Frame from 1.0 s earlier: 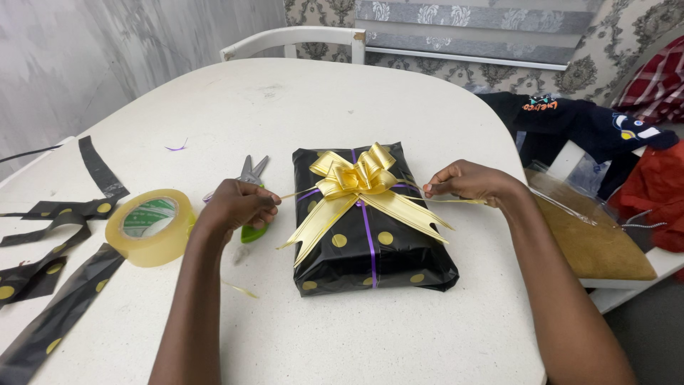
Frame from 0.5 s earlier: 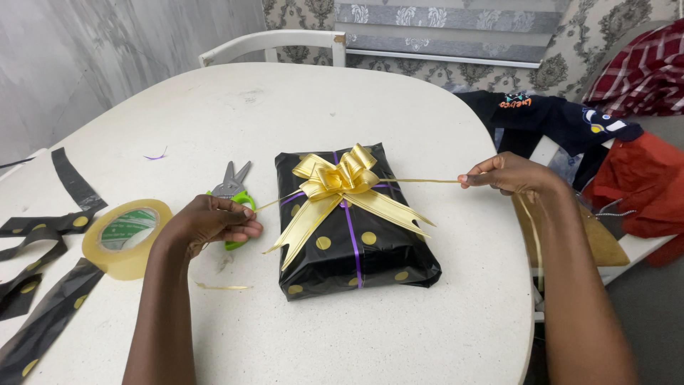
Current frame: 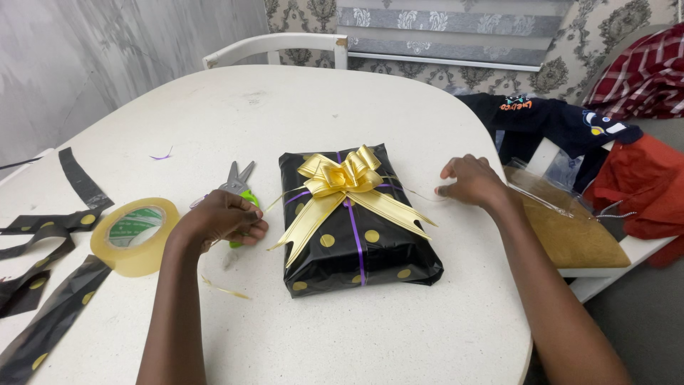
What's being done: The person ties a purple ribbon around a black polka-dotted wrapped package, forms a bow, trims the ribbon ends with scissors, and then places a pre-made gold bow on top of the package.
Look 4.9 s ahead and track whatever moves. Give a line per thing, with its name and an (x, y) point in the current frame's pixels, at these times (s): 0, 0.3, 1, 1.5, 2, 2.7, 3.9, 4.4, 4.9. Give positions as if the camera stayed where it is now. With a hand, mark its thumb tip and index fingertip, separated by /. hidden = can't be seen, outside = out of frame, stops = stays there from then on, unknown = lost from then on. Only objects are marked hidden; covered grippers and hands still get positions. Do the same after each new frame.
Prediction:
left hand: (259, 215)/(260, 218) (255, 203)/(261, 200) (295, 195)/(296, 195) (298, 193)/(297, 193) (284, 193)/(283, 197) (272, 205)/(272, 210) (280, 212)/(272, 226) (284, 215)/(285, 220) (292, 201)/(296, 207)
right hand: (436, 193)/(444, 178) (408, 163)/(403, 163) (385, 178)/(392, 178) (384, 181)/(397, 194) (392, 181)/(396, 191) (404, 187)/(404, 191) (408, 195)/(403, 199) (410, 200)/(403, 200) (411, 204)/(404, 196)

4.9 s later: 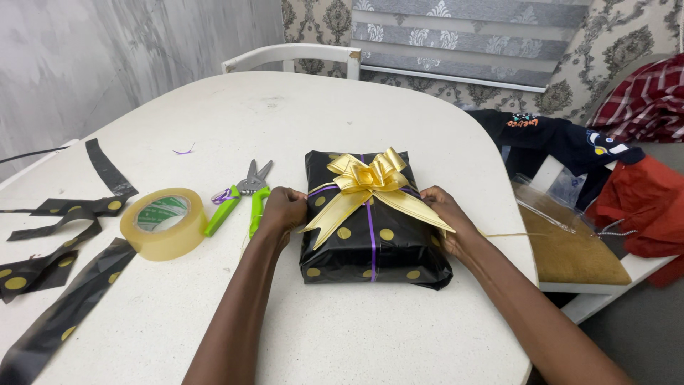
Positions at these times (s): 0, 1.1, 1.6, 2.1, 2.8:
black polka-dotted wrapped package: (371, 220) (383, 170) (385, 168) (388, 172) (388, 173)
gold ribbon bow: (370, 179) (389, 164) (389, 173) (393, 177) (396, 182)
left hand: (307, 199)/(311, 205) (313, 157)/(316, 161) (318, 159)/(317, 163) (317, 169)/(315, 174) (315, 164)/(319, 166)
right hand: (421, 206)/(415, 199) (447, 161)/(447, 161) (452, 163)/(451, 166) (452, 177)/(455, 168) (451, 172)/(447, 164)

